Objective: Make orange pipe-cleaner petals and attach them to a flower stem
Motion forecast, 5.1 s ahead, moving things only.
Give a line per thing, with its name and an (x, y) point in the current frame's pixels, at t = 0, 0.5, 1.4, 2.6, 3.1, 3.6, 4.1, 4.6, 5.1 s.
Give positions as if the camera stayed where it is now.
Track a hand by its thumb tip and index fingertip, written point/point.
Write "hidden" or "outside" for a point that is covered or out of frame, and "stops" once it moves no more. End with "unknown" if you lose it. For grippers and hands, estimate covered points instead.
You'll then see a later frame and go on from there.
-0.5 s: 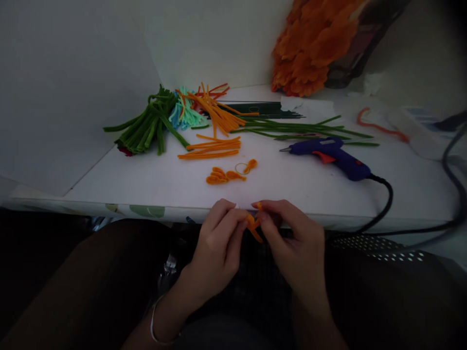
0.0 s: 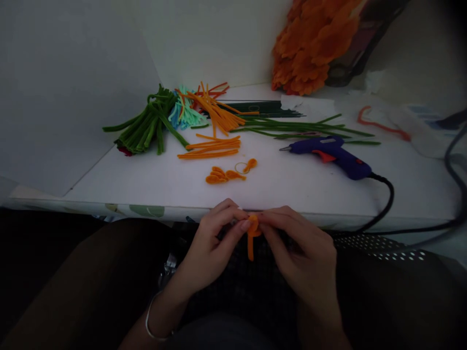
orange pipe-cleaner petal: (252, 229) (250, 232) (252, 220) (258, 229) (256, 235) (258, 225) (260, 220) (257, 218) (244, 216)
left hand: (250, 219)/(256, 229) (251, 225)/(253, 237) (251, 227)/(257, 232) (255, 243)/(258, 226) (256, 237)/(251, 241) (260, 236)/(252, 233) (258, 227)/(254, 228) (253, 221)/(250, 221) (247, 212)/(245, 222)
right hand: (261, 225)/(254, 220) (258, 229)/(251, 218) (261, 211)/(263, 216) (267, 208)/(266, 210) (258, 231)/(260, 226) (260, 230)/(263, 216) (260, 225)/(268, 212) (261, 221)/(264, 220) (251, 231)/(256, 226)

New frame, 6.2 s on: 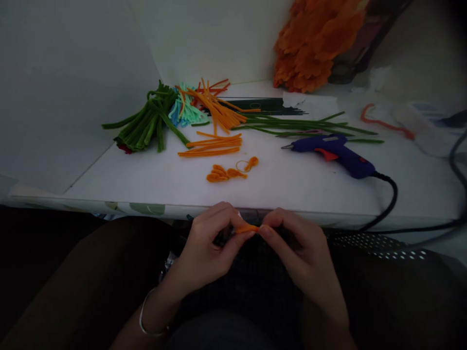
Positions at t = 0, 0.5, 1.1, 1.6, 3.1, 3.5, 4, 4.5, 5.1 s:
left hand: (251, 231)/(248, 237) (235, 216)/(243, 237) (241, 237)/(239, 246) (254, 227)/(244, 242) (244, 230)/(245, 241) (247, 228)/(242, 238) (250, 219)/(240, 232) (255, 220)/(254, 233) (254, 220)/(252, 230)

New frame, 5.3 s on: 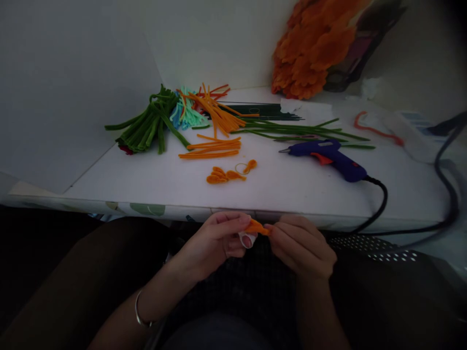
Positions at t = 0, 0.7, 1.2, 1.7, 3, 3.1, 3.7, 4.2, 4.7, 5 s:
orange pipe-cleaner petal: (256, 227) (239, 174) (244, 185) stops
orange pipe cleaner: hidden hidden hidden hidden (217, 177) (232, 193) (253, 228) (262, 212) (269, 219) (271, 216)
left hand: (255, 220)/(251, 229) (211, 190)/(213, 182) (197, 157)/(201, 157) (196, 150)/(198, 151) (222, 167)/(254, 181) (233, 179)/(263, 191) (247, 203)/(239, 238) (265, 221)/(248, 249) (256, 218)/(271, 255) (262, 220)/(258, 256)
right hand: (265, 232)/(263, 235) (257, 181)/(251, 173) (252, 181)/(249, 171) (260, 184)/(254, 172) (250, 214)/(245, 199) (251, 219)/(244, 214) (274, 208)/(272, 201) (262, 207)/(260, 209) (274, 194)/(273, 198) (278, 194)/(276, 201)

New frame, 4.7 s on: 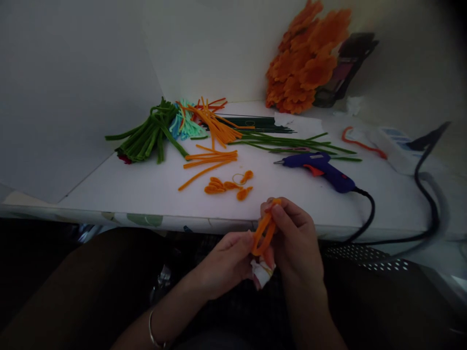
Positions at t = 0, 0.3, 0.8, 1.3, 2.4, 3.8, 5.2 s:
orange pipe cleaner: (265, 230) (267, 228) (250, 228) (242, 222) (259, 232) (249, 230) (250, 231)
left hand: (253, 229)/(268, 266) (259, 232)/(256, 268) (247, 219)/(246, 238) (242, 221)/(241, 225) (232, 229)/(246, 228) (243, 227)/(249, 230) (253, 238)/(259, 244)
right hand: (270, 206)/(269, 210) (273, 206)/(271, 212) (257, 234)/(252, 228) (256, 230)/(246, 225) (249, 233)/(249, 237) (257, 232)/(245, 228) (261, 218)/(261, 220)

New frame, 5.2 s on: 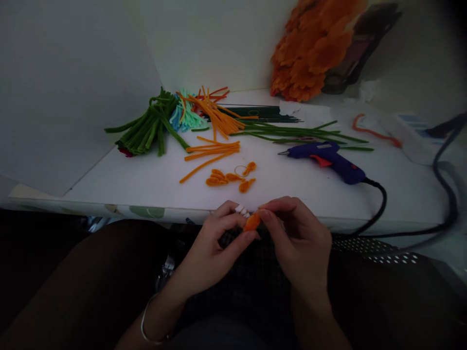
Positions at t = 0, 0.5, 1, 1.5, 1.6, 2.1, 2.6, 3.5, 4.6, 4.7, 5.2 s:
orange pipe cleaner: (252, 223) (261, 225) (256, 244) (256, 236) (258, 238) (253, 215) (254, 221) (250, 219) (248, 227) (246, 223) (248, 230)
left hand: (256, 229)/(261, 236) (258, 237)/(268, 237) (257, 251)/(265, 239) (263, 240)/(247, 247) (263, 241)/(247, 245) (262, 224)/(255, 222) (261, 225)/(260, 235) (251, 218)/(257, 224) (249, 229)/(246, 242) (252, 229)/(248, 244) (255, 233)/(250, 249)
right hand: (264, 210)/(264, 212) (273, 207)/(272, 211) (273, 206)/(271, 208) (260, 224)/(262, 227) (260, 227)/(262, 229) (262, 210)/(264, 213) (263, 217)/(262, 215) (262, 221)/(263, 224) (254, 223)/(258, 231) (253, 228)/(256, 228) (258, 231)/(258, 237)

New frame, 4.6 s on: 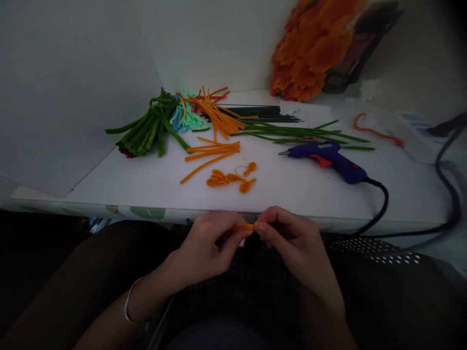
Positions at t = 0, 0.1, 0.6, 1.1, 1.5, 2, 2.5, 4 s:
left hand: (250, 230)/(247, 243) (253, 229)/(249, 244) (255, 234)/(250, 250) (244, 216)/(242, 241) (244, 220)/(238, 250) (241, 227)/(237, 248) (252, 225)/(250, 243) (250, 215)/(245, 230)
right hand: (255, 224)/(258, 232) (254, 228)/(256, 229) (259, 232)/(258, 237) (258, 224)/(257, 229) (257, 229)/(259, 222) (256, 222)/(258, 239) (254, 223)/(254, 233) (253, 226)/(254, 227)

